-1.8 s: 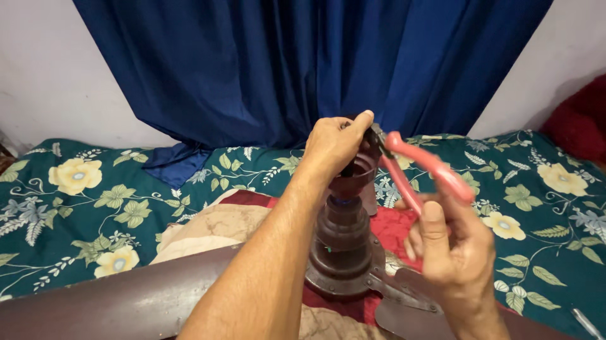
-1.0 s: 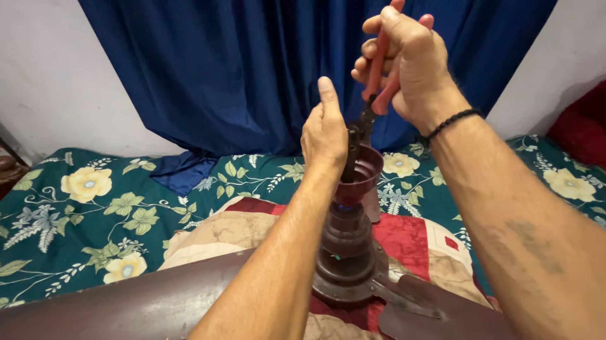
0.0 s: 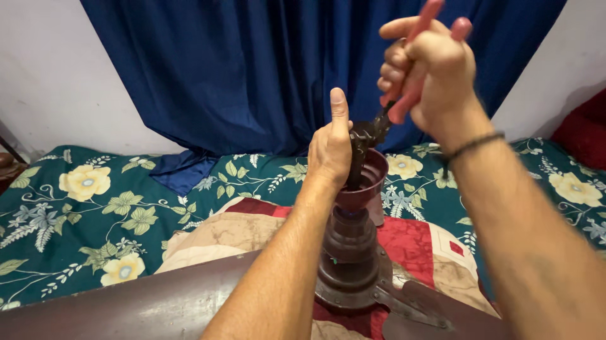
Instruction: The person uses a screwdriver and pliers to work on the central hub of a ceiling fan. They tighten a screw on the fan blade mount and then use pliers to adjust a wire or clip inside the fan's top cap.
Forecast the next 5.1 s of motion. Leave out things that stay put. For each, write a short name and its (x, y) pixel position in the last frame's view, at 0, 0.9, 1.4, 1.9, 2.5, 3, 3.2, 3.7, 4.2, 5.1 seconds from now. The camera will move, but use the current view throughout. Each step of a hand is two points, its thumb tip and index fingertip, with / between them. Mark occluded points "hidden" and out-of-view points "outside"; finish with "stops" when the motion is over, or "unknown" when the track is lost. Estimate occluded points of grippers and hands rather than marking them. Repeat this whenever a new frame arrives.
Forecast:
red-handled pliers: (409, 80) (426, 102) (407, 102) (397, 88) (398, 90) (391, 89) (390, 90) (398, 91) (415, 110) (406, 90)
left hand: (333, 91)/(354, 128) (341, 94)/(357, 138) (339, 87)/(359, 135) (343, 92)/(358, 139) (343, 92)/(358, 141) (348, 94)/(359, 141) (348, 94)/(358, 143) (348, 95)/(361, 141) (352, 97)/(361, 145) (351, 99)/(361, 147)
right hand: (415, 55)/(394, 36) (430, 92)/(414, 59) (426, 48)/(424, 61) (403, 36)/(412, 35) (404, 47)/(404, 35) (381, 37)/(368, 28) (386, 43)/(371, 28) (392, 55)/(381, 26) (399, 103)/(398, 69) (395, 62)/(388, 34)

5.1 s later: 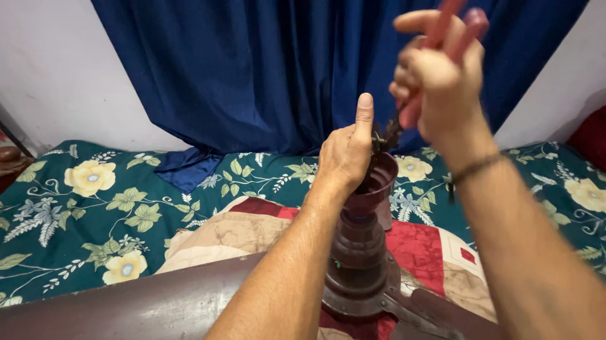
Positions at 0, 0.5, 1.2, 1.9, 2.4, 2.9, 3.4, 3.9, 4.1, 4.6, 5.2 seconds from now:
red-handled pliers: (422, 87) (440, 132) (430, 95) (405, 87) (427, 132) (399, 102) (417, 169) (392, 94) (390, 101) (398, 158) (388, 103)
left hand: (362, 96)/(370, 147) (363, 97)/(373, 147) (363, 95)/(373, 146) (358, 95)/(369, 143) (357, 94)/(370, 147) (355, 95)/(370, 145) (354, 94)/(372, 142) (353, 99)/(366, 144) (354, 99)/(365, 144) (350, 97)/(369, 146) (345, 98)/(365, 144)
right hand: (411, 57)/(404, 27) (426, 136)/(434, 94) (419, 63)/(421, 31) (395, 45)/(399, 41) (402, 126)/(407, 96) (386, 71)/(394, 75) (405, 157)/(413, 131) (375, 66)/(382, 68) (372, 73)/(385, 75) (386, 138)/(390, 123) (368, 74)/(379, 77)

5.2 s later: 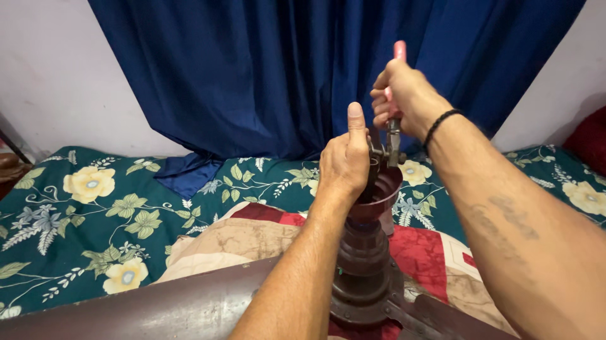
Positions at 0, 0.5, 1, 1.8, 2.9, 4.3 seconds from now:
red-handled pliers: (394, 110) (424, 163) (392, 101) (402, 78) (395, 82) (393, 105)
right hand: (374, 80)/(385, 83) (405, 137)/(417, 120) (371, 73)/(376, 75) (388, 62)/(382, 38) (379, 68)/(376, 52) (372, 72)/(378, 77)

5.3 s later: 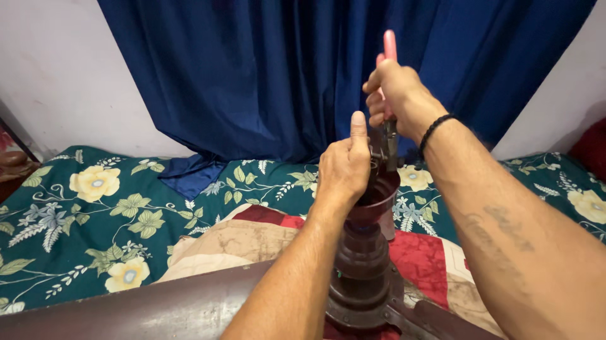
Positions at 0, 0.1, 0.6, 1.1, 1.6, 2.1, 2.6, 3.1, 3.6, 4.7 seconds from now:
red-handled pliers: (390, 106) (391, 108) (438, 160) (396, 107) (401, 176) (391, 100) (441, 136) (404, 88) (388, 127) (398, 206)
left hand: (359, 114)/(368, 151) (357, 113)/(368, 149) (365, 114)/(373, 155) (361, 115)/(372, 154) (361, 111)/(374, 149) (359, 117)/(370, 154) (359, 116)/(371, 153) (361, 119)/(371, 157) (363, 119)/(380, 127) (356, 121)/(369, 147)
right hand: (368, 74)/(378, 83) (369, 77)/(379, 80) (420, 147)/(431, 132) (374, 79)/(384, 83) (391, 134)/(401, 123) (372, 81)/(377, 79) (415, 119)/(437, 94) (393, 79)/(387, 65) (363, 106)/(378, 111) (379, 176)/(394, 172)

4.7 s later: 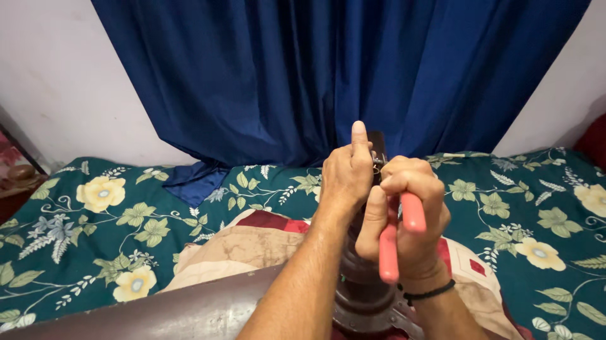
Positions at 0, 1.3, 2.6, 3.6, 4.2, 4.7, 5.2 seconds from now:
red-handled pliers: (398, 210) (441, 153) (422, 94) (383, 144) (379, 209) (403, 112) (390, 144)
left hand: (355, 126)/(369, 150) (357, 127)/(371, 162) (339, 120)/(360, 147) (338, 121)/(373, 139) (340, 123)/(364, 156) (344, 123)/(367, 160) (344, 124)/(368, 151)
right hand: (379, 180)/(392, 176) (410, 121)/(426, 114) (405, 72)/(409, 59) (359, 125)/(366, 128) (365, 166)/(376, 166) (388, 102)/(384, 92) (368, 128)/(372, 117)

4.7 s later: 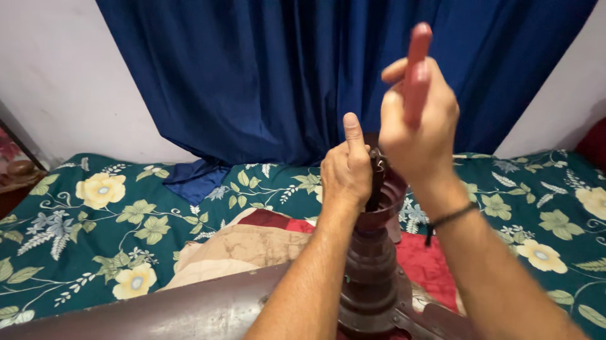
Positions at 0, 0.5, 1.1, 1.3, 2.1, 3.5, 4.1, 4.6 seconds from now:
red-handled pliers: (412, 104) (394, 139) (398, 218) (402, 211) (384, 124) (373, 85) (406, 192) (383, 123)
left hand: (349, 116)/(372, 155) (350, 117)/(373, 145) (349, 116)/(371, 157) (349, 117)/(371, 157) (349, 119)/(374, 125) (355, 114)/(375, 140) (354, 129)/(369, 165) (352, 128)/(365, 154)
right hand: (396, 94)/(392, 84) (373, 122)/(377, 112) (375, 186)/(399, 185) (383, 179)/(400, 174) (365, 92)/(365, 112) (359, 83)/(356, 99) (397, 159)/(399, 159) (365, 108)/(368, 114)

